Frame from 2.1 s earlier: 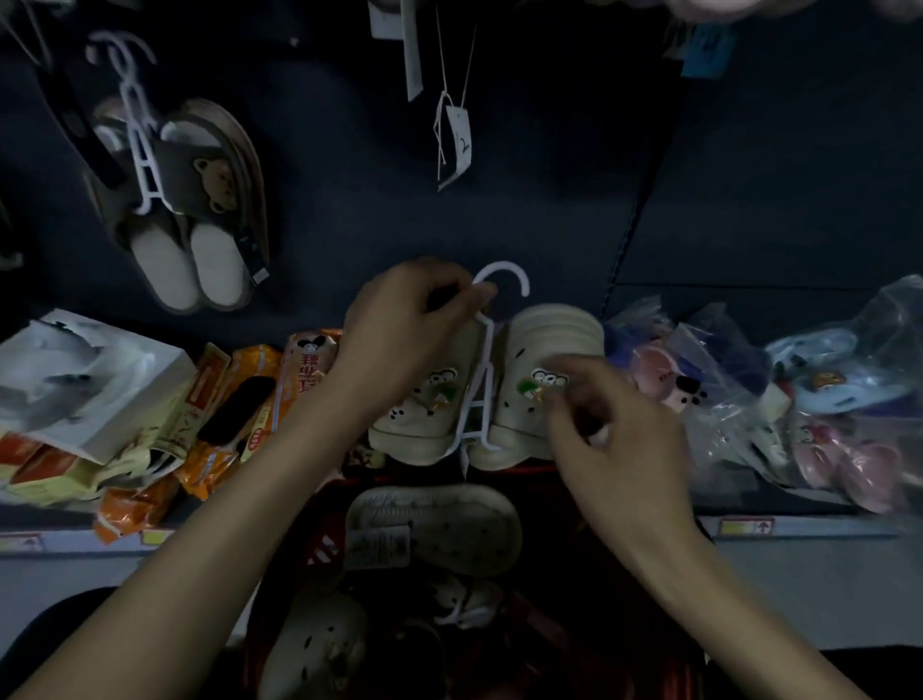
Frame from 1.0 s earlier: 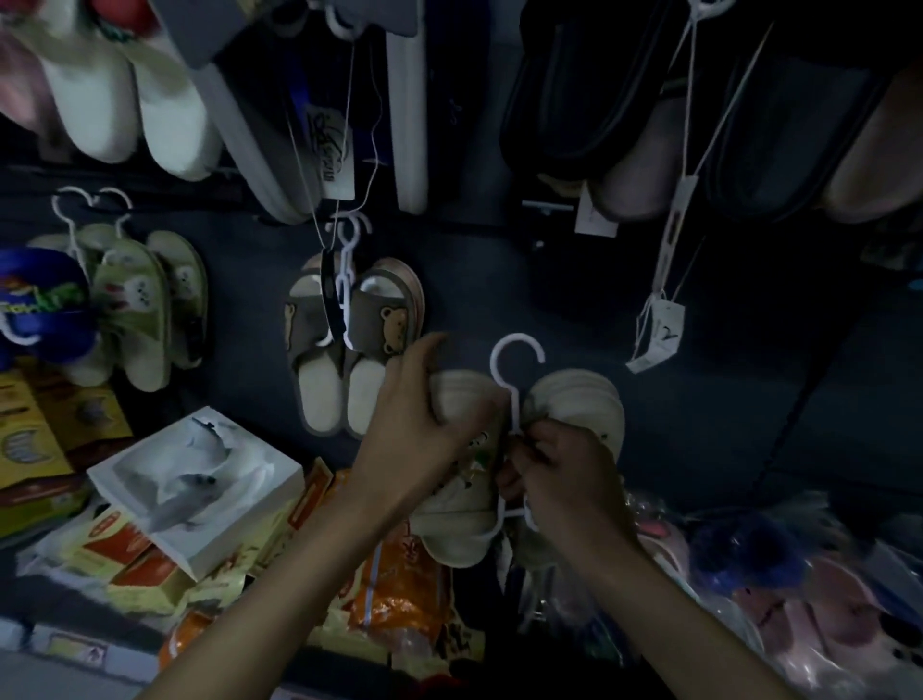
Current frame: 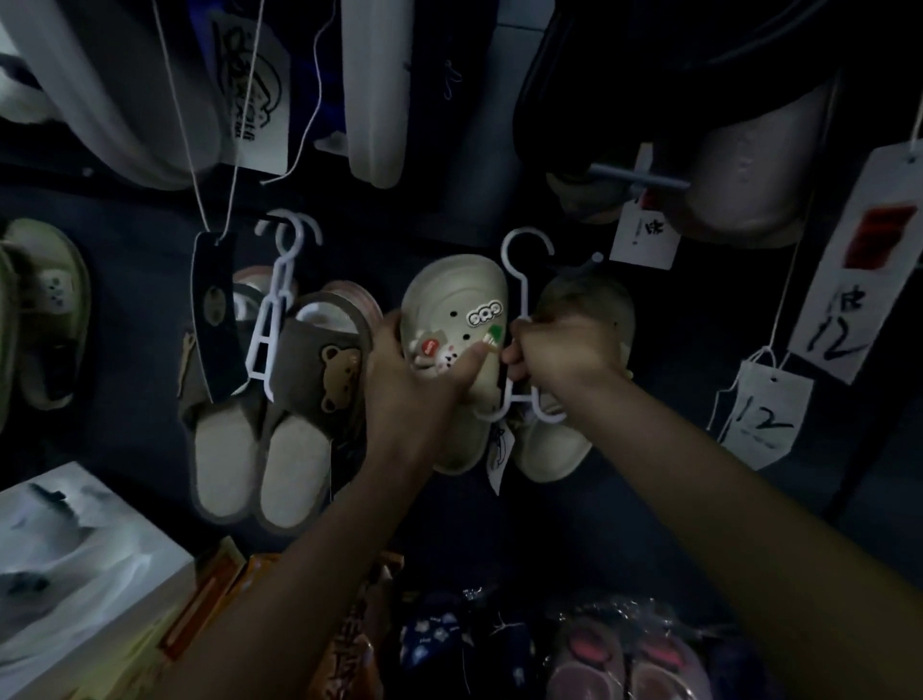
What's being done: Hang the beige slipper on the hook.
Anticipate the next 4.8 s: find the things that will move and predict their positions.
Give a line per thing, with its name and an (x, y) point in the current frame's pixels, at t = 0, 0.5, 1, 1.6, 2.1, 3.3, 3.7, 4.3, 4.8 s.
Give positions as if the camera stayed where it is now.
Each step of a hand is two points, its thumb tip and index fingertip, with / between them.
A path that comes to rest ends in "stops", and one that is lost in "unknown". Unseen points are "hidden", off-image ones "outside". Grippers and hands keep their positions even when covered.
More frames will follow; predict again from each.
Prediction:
pair of beige clogs on a white hanger: (515, 364) (519, 372) (523, 362) (690, 688) stops
left hand: (485, 345)/(419, 304) (493, 352)/(449, 325) (489, 373)/(409, 316) outside/(487, 491) outside outside outside outside outside
right hand: (510, 323)/(504, 346) (509, 338)/(505, 363) (511, 372)/(520, 349) outside/(643, 487) outside outside outside outside outside

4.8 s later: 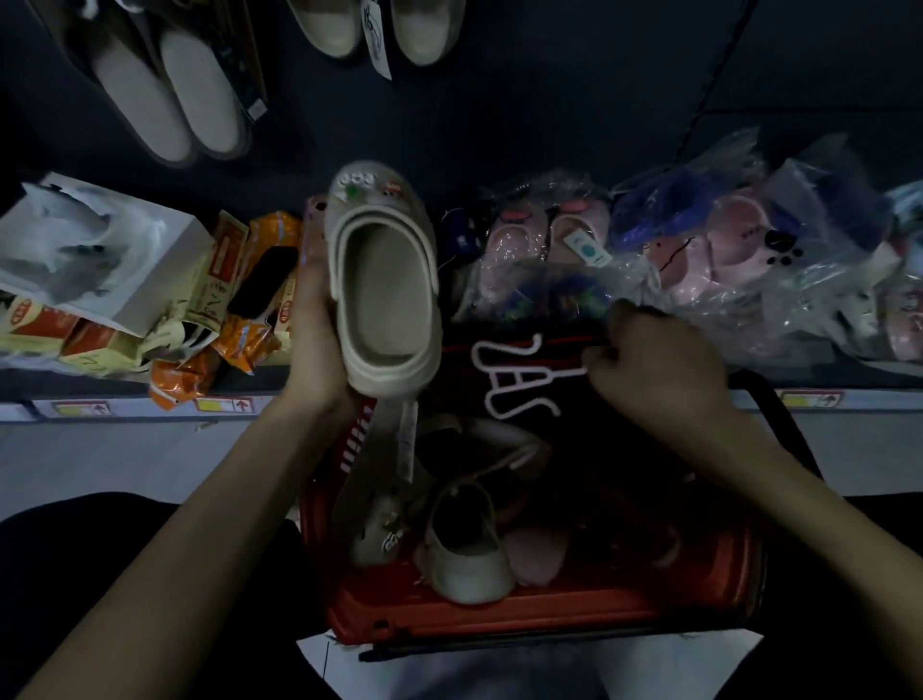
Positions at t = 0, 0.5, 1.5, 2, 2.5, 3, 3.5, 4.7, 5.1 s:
beige clog with charms, right foot: (382, 277) (567, 403) stops
beige clog with charms, left foot: (378, 505) (372, 507) (368, 375) (389, 336) (470, 411) (480, 428) (518, 472) (359, 436) (369, 433)
white plastic shoe hanger: (531, 377) (697, 303) (617, 327) (649, 283) (602, 457) (563, 450) (595, 410) (399, 367) (410, 363)
left hand: (338, 252)/(394, 257) (477, 369)/(472, 369) (344, 369)/(318, 297) (373, 187)/(363, 209) (498, 273)/(480, 284) (516, 295)/(501, 302) (540, 337)/(554, 324) (366, 304)/(377, 308) unknown
right hand: (596, 347)/(613, 338) (786, 266)/(741, 254) (689, 289)/(665, 286) (790, 198)/(762, 184) (548, 334)/(535, 341) (542, 332)/(536, 341) (544, 289)/(541, 300) (617, 413)/(643, 366) unknown

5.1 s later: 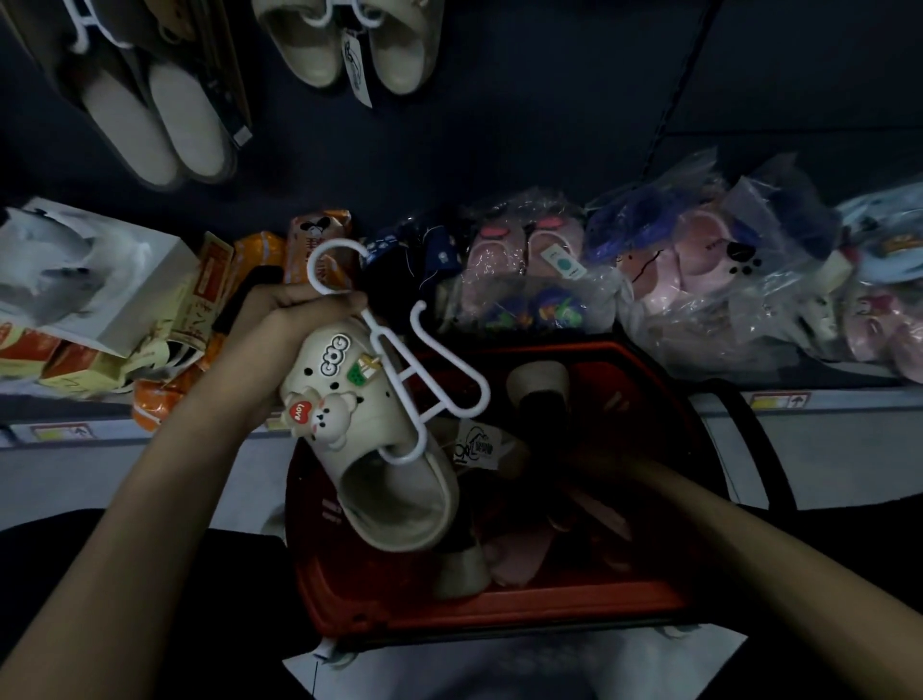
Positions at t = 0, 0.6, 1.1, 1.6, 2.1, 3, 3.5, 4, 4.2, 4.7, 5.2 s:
beige clog with charms, right foot: (539, 401) (539, 401) (530, 433) (593, 381) (562, 399) (592, 183) (507, 102) outside outside outside outside
beige clog with charms, left foot: (354, 441) (370, 437) (391, 472) (394, 476) (415, 467) (440, 282) (381, 219) (283, 118) (267, 98) (233, 45) outside
white plastic shoe hanger: (391, 371) (406, 365) (447, 415) (455, 419) (478, 417) (503, 242) (456, 163) (340, 65) (315, 46) outside outside

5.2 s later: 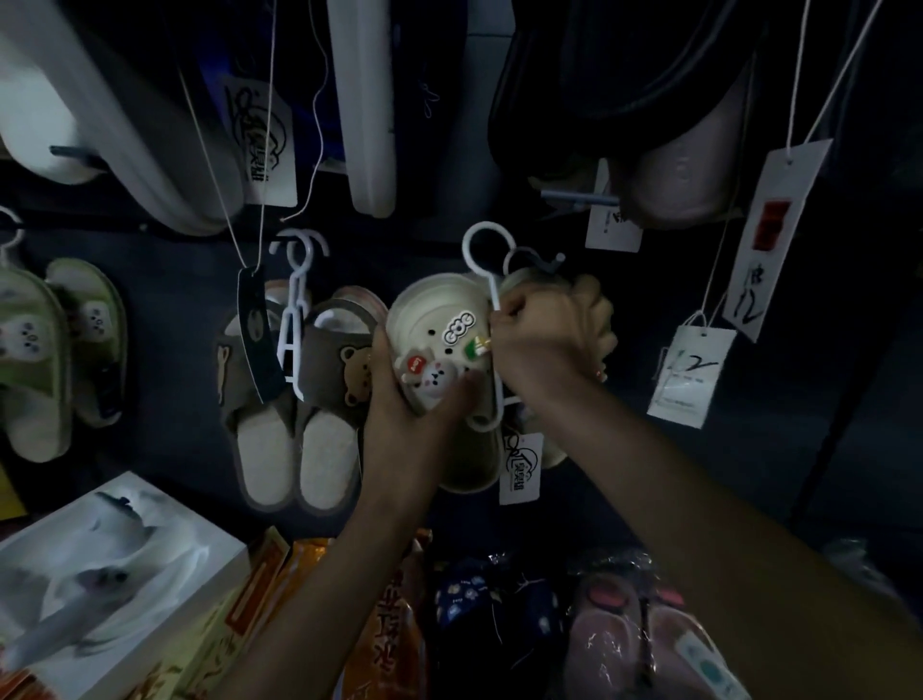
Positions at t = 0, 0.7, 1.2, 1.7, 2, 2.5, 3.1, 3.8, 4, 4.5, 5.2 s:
beige clog with charms, right foot: (548, 346) (572, 344) (573, 351) (613, 372) outside stops
beige clog with charms, left foot: (444, 375) (478, 363) (468, 371) (491, 379) outside stops
white plastic shoe hanger: (498, 339) (522, 353) (516, 352) (500, 383) stops
left hand: (477, 373)/(397, 318) (509, 366)/(427, 299) (492, 374)/(419, 330) (480, 419)/(435, 351) (534, 606)/(455, 422) outside outside outside outside outside outside
right hand: (500, 307)/(509, 304) (536, 324)/(538, 324) (518, 350)/(522, 323) (511, 413)/(561, 336) (518, 595)/(554, 417) outside outside outside outside outside outside

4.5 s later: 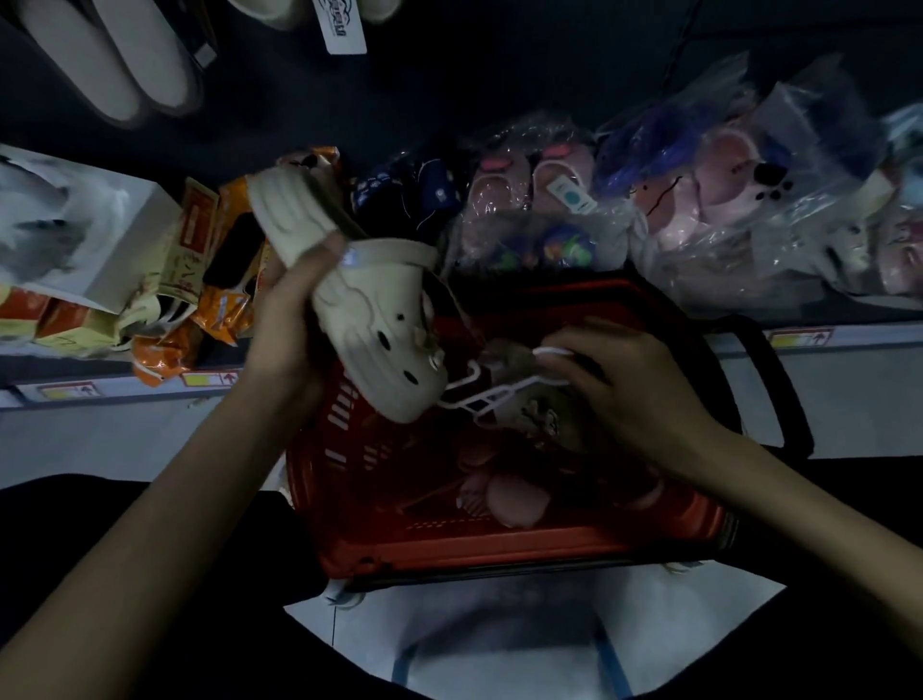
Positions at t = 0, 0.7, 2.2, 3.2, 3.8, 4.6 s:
beige clog with charms, left foot: (358, 296) (432, 405) (427, 349) (407, 338) (376, 265) (510, 328)
beige clog with charms, right foot: (537, 404) (558, 357) (524, 441) (524, 441) (518, 319) hidden
white plastic shoe hanger: (498, 393) (555, 260) (539, 276) (637, 292) (577, 371) (617, 329)
left hand: (353, 250)/(351, 237) (426, 310)/(421, 303) (454, 291)/(414, 228) (464, 333)/(413, 305) (341, 233)/(324, 230) (485, 394)/(500, 373)
right hand: (545, 353)/(539, 353) (690, 273)/(668, 281) (662, 210)/(621, 257) (620, 293)/(617, 288) (561, 379)/(552, 373) (607, 302)/(594, 312)

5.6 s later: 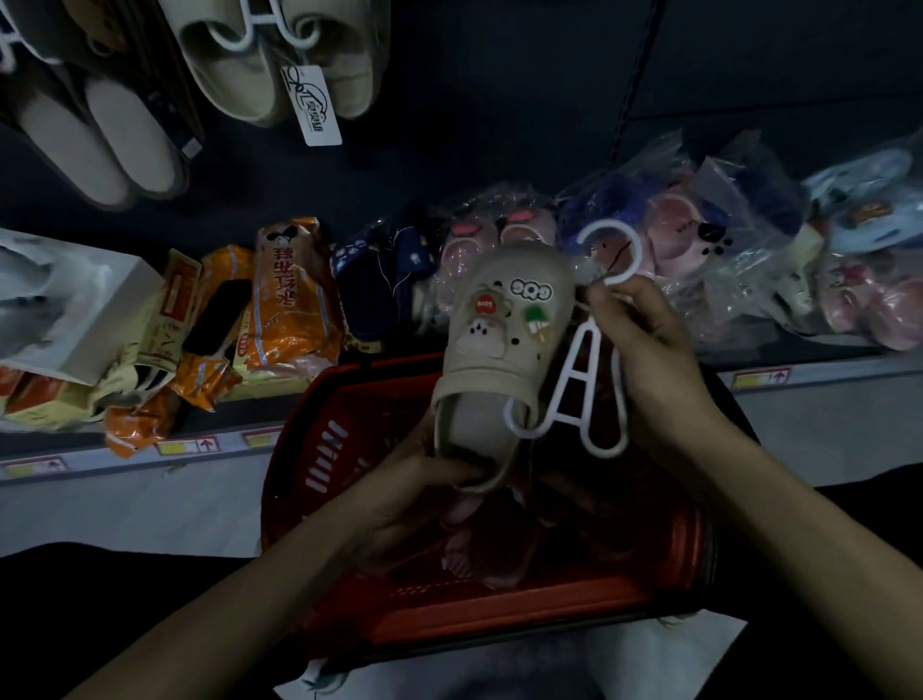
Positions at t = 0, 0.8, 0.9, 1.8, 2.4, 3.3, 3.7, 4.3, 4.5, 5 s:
beige clog with charms, left foot: (498, 361) (458, 406) (455, 411) (424, 433) (419, 435) (351, 444) (360, 453) (364, 496) (380, 503) (390, 472)
beige clog with charms, right foot: hidden hidden hidden hidden hidden (489, 434) (493, 456) (483, 402) (483, 363) (473, 367)
white plastic shoe hanger: (583, 354) (524, 397) (519, 397) (460, 390) (456, 393) (380, 392) (398, 405) (406, 433) (421, 437) (428, 412)
left hand: (483, 479)/(490, 407) (482, 361)/(460, 315) (485, 357)/(474, 326) (402, 311)/(421, 328) (409, 344)/(416, 341) (342, 332)/(346, 335) (369, 347)/(375, 350) (386, 362)/(391, 371) (401, 362)/(406, 376) (406, 346)/(415, 347)
right hand: (592, 292)/(586, 294) (522, 339)/(509, 343) (511, 346)/(502, 351) (461, 415)/(467, 361) (481, 439)/(489, 425) (490, 409)/(518, 389) (483, 415)/(514, 397) (536, 453)/(502, 441) (527, 440)/(521, 379) (528, 476)/(523, 388)

